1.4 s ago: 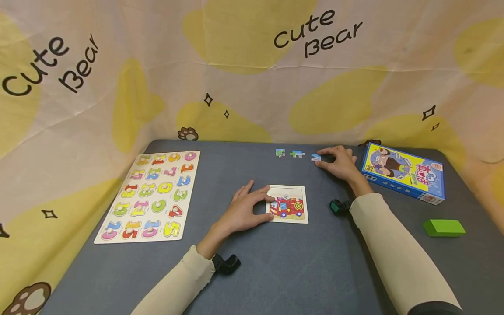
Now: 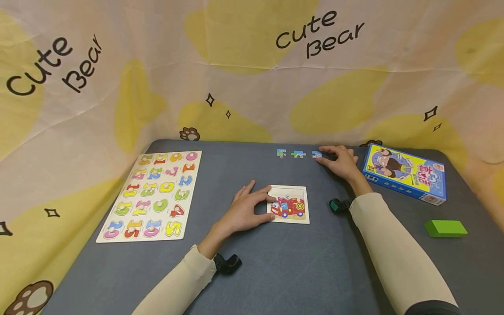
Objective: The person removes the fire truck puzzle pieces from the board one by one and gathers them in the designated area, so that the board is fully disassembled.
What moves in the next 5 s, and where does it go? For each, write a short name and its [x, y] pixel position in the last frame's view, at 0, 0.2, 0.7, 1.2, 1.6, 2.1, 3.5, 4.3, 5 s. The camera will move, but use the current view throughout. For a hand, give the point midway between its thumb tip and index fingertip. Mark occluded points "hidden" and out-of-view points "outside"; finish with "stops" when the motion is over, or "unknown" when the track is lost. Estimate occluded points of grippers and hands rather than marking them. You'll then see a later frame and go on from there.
right hand: [317, 154] [317, 154] [307, 169] [289, 190] [282, 200] [278, 203] [279, 202] [277, 201] [274, 203]

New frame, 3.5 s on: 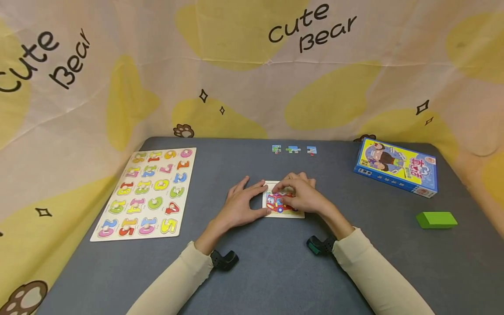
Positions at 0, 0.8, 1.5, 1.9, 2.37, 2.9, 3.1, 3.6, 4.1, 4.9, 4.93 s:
pink and blue truck-front puzzle piece: [271, 199] [272, 199] [271, 200] [272, 197] [279, 188] [281, 169] [280, 167] [278, 163] stops
right hand: [274, 198] [272, 197] [269, 198] [269, 197] [276, 188] [279, 169] [277, 167] [276, 163] stops

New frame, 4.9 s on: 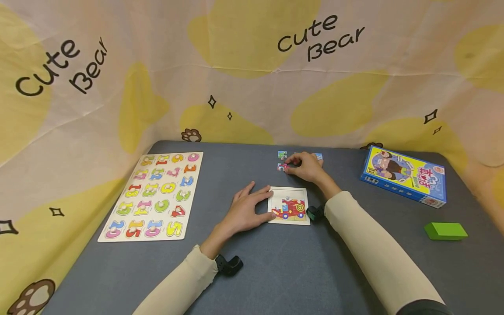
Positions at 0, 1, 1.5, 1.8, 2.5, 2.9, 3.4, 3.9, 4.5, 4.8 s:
right hand: [283, 167] [284, 185] [289, 198] [289, 196] [287, 202] [287, 205] [287, 205] [288, 204] [285, 206] [284, 207]

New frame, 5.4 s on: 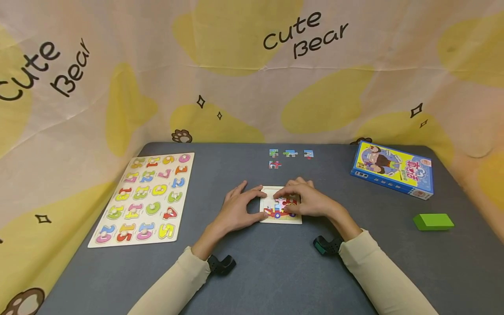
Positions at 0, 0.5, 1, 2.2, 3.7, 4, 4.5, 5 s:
red and blue truck-window puzzle piece: [280, 203] [280, 203] [280, 203] [287, 193] [291, 169] stops
right hand: [276, 205] [277, 204] [276, 204] [284, 191] [290, 168] stops

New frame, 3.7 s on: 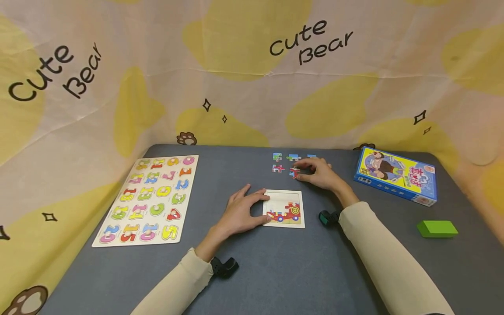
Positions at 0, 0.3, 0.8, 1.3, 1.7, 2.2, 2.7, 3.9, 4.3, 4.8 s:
right hand: [293, 171] [295, 172] [294, 170] [294, 169] [294, 169] [297, 186] [290, 208] stops

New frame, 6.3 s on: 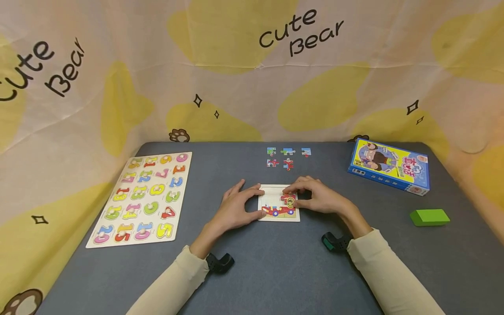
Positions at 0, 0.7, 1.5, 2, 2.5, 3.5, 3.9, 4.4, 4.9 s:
red puzzle piece with yellow hose reel: [289, 200] [300, 183] [306, 169] [306, 166] stops
right hand: [285, 199] [297, 183] [303, 168] [306, 165] [307, 165] [307, 165] [294, 185] [291, 192] [278, 199]

